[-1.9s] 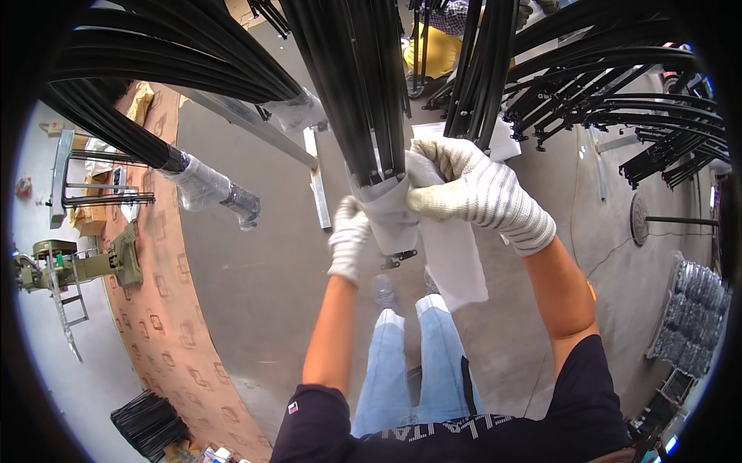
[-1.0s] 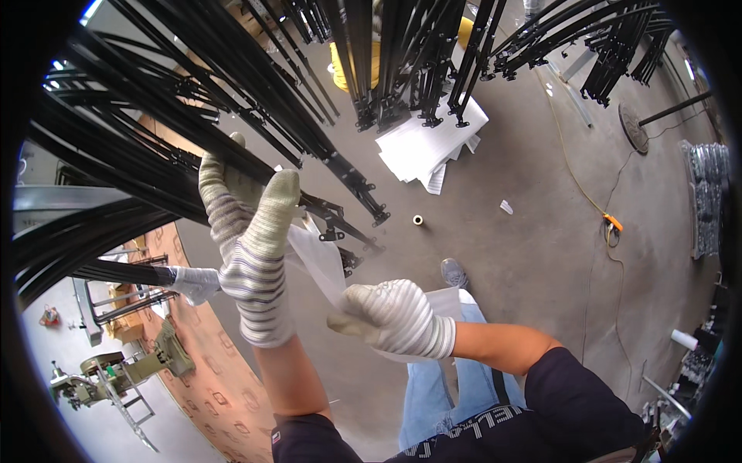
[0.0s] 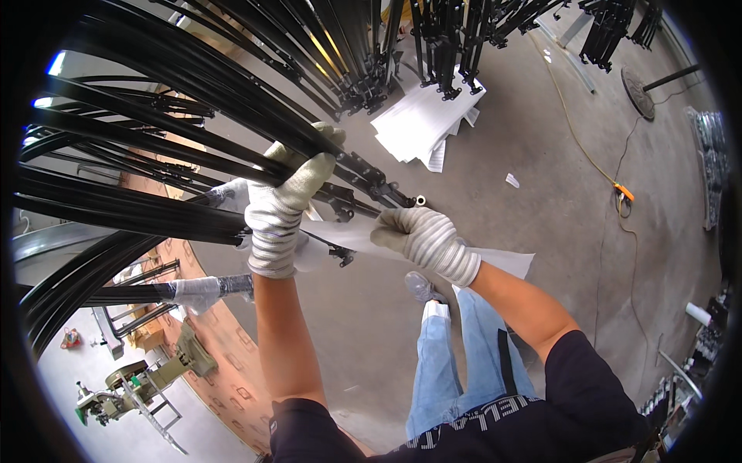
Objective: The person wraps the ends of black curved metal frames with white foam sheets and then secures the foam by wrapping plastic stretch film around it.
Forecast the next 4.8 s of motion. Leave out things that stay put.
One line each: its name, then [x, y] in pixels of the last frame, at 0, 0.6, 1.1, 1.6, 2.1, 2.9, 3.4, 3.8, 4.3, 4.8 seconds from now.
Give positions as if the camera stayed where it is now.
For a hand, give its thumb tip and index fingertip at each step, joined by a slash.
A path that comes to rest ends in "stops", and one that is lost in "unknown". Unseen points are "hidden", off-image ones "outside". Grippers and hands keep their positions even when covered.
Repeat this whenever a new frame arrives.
white foam sheet: [354, 237] [357, 245] [341, 260] [338, 260] [342, 266] [358, 249] [365, 224] [391, 232] [411, 238] [401, 247]
bundle of black curved metal frames: [145, 174] [156, 190] [148, 190] [114, 188] [75, 181] [141, 202] [173, 174] [190, 179] [184, 187] [173, 193]
left hand: [327, 152]/[327, 131] [326, 191]/[324, 157] [314, 165]/[290, 157] [301, 184]/[297, 172] [280, 205]/[296, 144] [309, 195]/[297, 154] [326, 158]/[345, 142] [338, 177]/[366, 143] [334, 197]/[361, 171] [328, 234]/[267, 201]
right hand: [378, 238]/[381, 230] [388, 255]/[389, 246] [382, 279]/[376, 276] [362, 280]/[357, 266] [367, 261]/[364, 248] [364, 231]/[368, 225] [375, 217]/[379, 212] [402, 211]/[411, 205] [396, 189]/[396, 183] [356, 187]/[359, 193]

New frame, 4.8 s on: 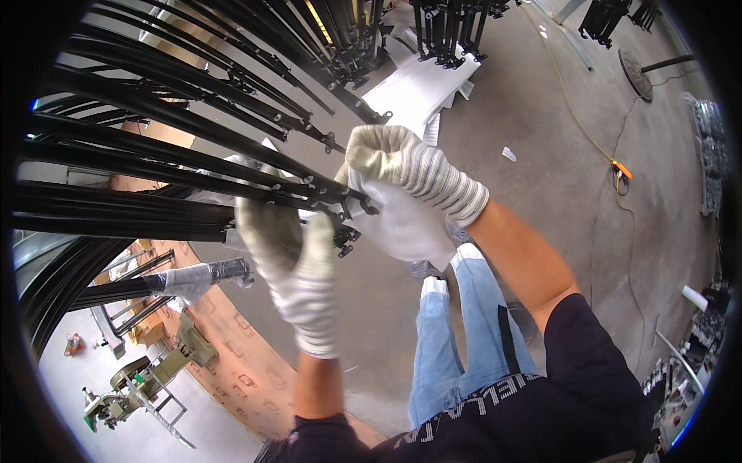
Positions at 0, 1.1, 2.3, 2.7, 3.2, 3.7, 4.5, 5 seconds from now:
white foam sheet: [400, 222] [378, 237] [357, 245] [364, 255] [361, 218] [349, 216] [361, 193] [363, 194]
bundle of black curved metal frames: [145, 179] [137, 197] [93, 173] [75, 158] [71, 152] [55, 181] [77, 157] [68, 166]
left hand: [317, 211]/[249, 179] [317, 233]/[312, 239] [261, 235]/[255, 233] [267, 119]/[292, 100] [271, 136]/[275, 132] [283, 170]/[288, 164] [322, 173]/[322, 170] [299, 182]/[287, 164]
right hand: [347, 157]/[350, 164] [355, 202]/[360, 205] [329, 203]/[333, 205] [322, 211]/[322, 216] [328, 145]/[325, 150] [335, 176]/[334, 175] [330, 149]/[334, 153] [340, 151]/[342, 158]

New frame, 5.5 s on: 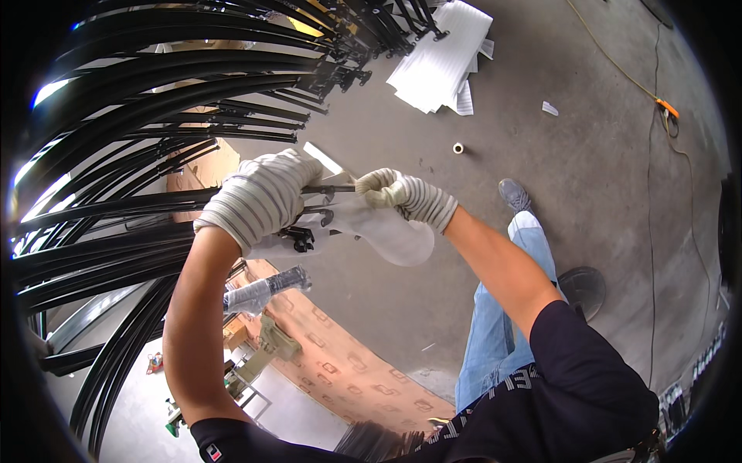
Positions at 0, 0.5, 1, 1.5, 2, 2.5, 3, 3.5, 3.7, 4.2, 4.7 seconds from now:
white foam sheet: [380, 229] [385, 199] [344, 181] [323, 189] [326, 243] [349, 241] [334, 260] [338, 285] [311, 327] [305, 316] [320, 317]
bundle of black curved metal frames: [122, 245] [126, 245] [128, 244] [146, 248] [169, 242] [207, 222] [208, 251] [207, 256] [193, 306] [181, 303] [192, 270]
left hand: [302, 190]/[307, 178] [306, 196]/[316, 183] [281, 233]/[275, 200] [282, 218]/[286, 202] [297, 257]/[271, 256] [294, 228]/[281, 215] [295, 236]/[273, 221] [324, 243]/[294, 221] [309, 303]/[258, 257] [297, 288]/[289, 273] [293, 282]/[280, 265]
right hand: [366, 199]/[366, 201] [366, 175]/[371, 181] [279, 165]/[304, 165] [262, 142]/[265, 151] [246, 191]/[262, 190] [262, 243]/[279, 235] [292, 267]/[311, 250] [272, 288]/[295, 276] [275, 299]/[289, 294] [286, 309]/[276, 292] [292, 278]/[283, 255]

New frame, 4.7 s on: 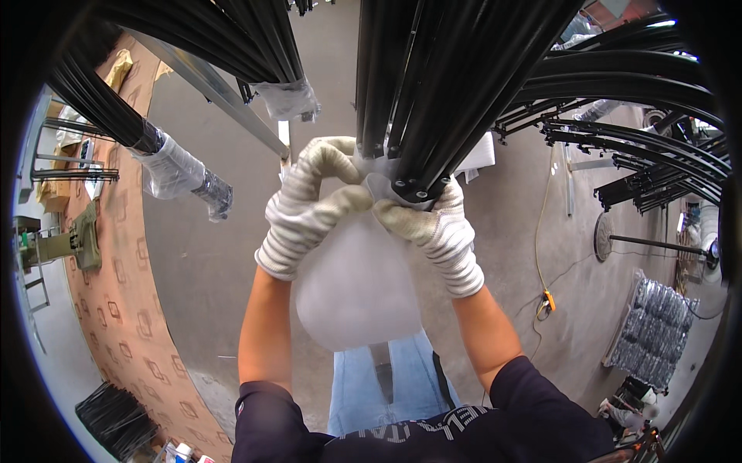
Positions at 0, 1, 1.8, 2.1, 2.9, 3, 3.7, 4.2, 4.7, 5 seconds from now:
white foam sheet: [359, 272] [332, 228] [356, 223] [343, 227] [414, 268] [420, 273] [511, 230] [516, 229] [511, 230] [456, 211]
bundle of black curved metal frames: [441, 81] [432, 87] [455, 89] [464, 90] [466, 95] [453, 93] [458, 35] [438, 14] [486, 23] [417, 29]
left hand: [366, 210]/[354, 179] [316, 206]/[332, 193] [345, 240]/[351, 194] [309, 175]/[310, 172] [427, 172]/[426, 157] [429, 172]/[427, 156] [445, 104]/[459, 110] [435, 110]/[425, 113] [477, 130]/[488, 130] [420, 206]/[396, 156]
right hand: [379, 206]/[388, 176] [364, 221]/[370, 177] [373, 223]/[380, 181] [388, 221]/[392, 184] [427, 218]/[426, 189] [447, 213]/[445, 178] [516, 191]/[508, 183] [540, 257]/[519, 229] [518, 270]/[515, 247] [406, 220]/[429, 188]

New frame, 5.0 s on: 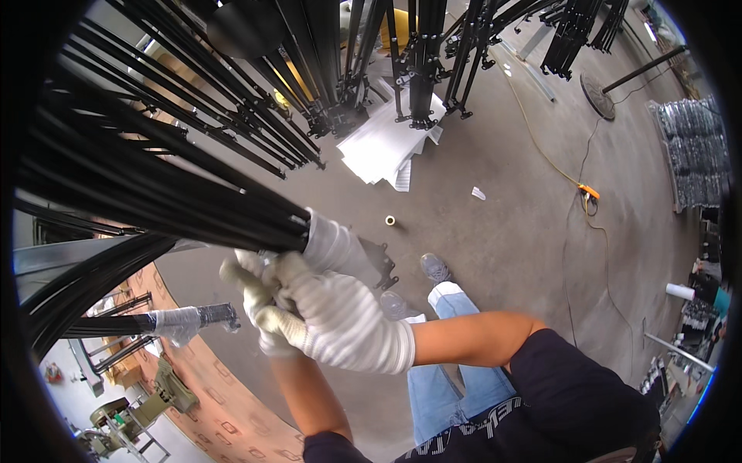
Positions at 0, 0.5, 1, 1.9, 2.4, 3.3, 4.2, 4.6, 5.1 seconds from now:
white foam sheet: [336, 249] [305, 243] [296, 225] [298, 230] [292, 248] [286, 226] [303, 253] [317, 248] [324, 249]
bundle of black curved metal frames: [162, 191] [146, 201] [154, 204] [151, 191] [142, 205] [143, 189] [99, 184] [150, 166] [139, 153]
left hand: [305, 267]/[269, 238] [287, 266]/[267, 249] [285, 248]/[267, 233] [273, 269]/[262, 240] [277, 254]/[275, 238] [269, 263]/[262, 249] [242, 265]/[246, 246] [339, 321]/[331, 306] [269, 231]/[260, 223]
right hand: [272, 306]/[275, 268] [247, 282]/[246, 260] [281, 295]/[266, 256] [332, 257]/[323, 206] [332, 252]/[318, 199] [290, 258]/[271, 198] [243, 253]/[190, 233] [251, 238]/[234, 222] [248, 249]/[210, 227]

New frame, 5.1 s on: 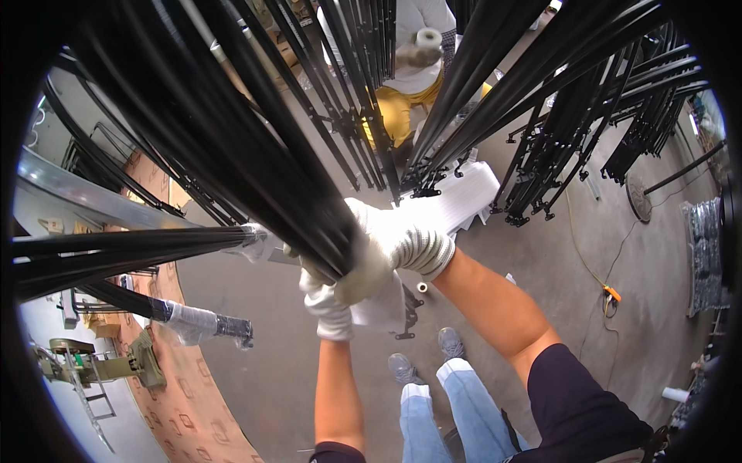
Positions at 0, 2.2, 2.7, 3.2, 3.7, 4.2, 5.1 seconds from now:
white foam sheet: [378, 303] [343, 215] [370, 231] [384, 245] [381, 256] [386, 280] [394, 257]
bundle of black curved metal frames: [226, 139] [367, 227] [333, 172] [353, 181] [343, 199] [352, 228] [349, 188]
roll of stretch film: [422, 287] [433, 268] [446, 279] [450, 228] [432, 239] [413, 254] [412, 231]
left hand: [329, 269]/[321, 258] [341, 229]/[336, 181] [373, 236]/[358, 195] [391, 254]/[318, 199] [384, 251]/[385, 241] [399, 275]/[391, 249] [378, 239]/[379, 218]
right hand: [324, 287]/[289, 251] [440, 279]/[446, 259] [468, 302]/[489, 265] [467, 238]/[476, 195] [444, 269]/[434, 208] [419, 301]/[416, 236] [392, 257]/[416, 199]

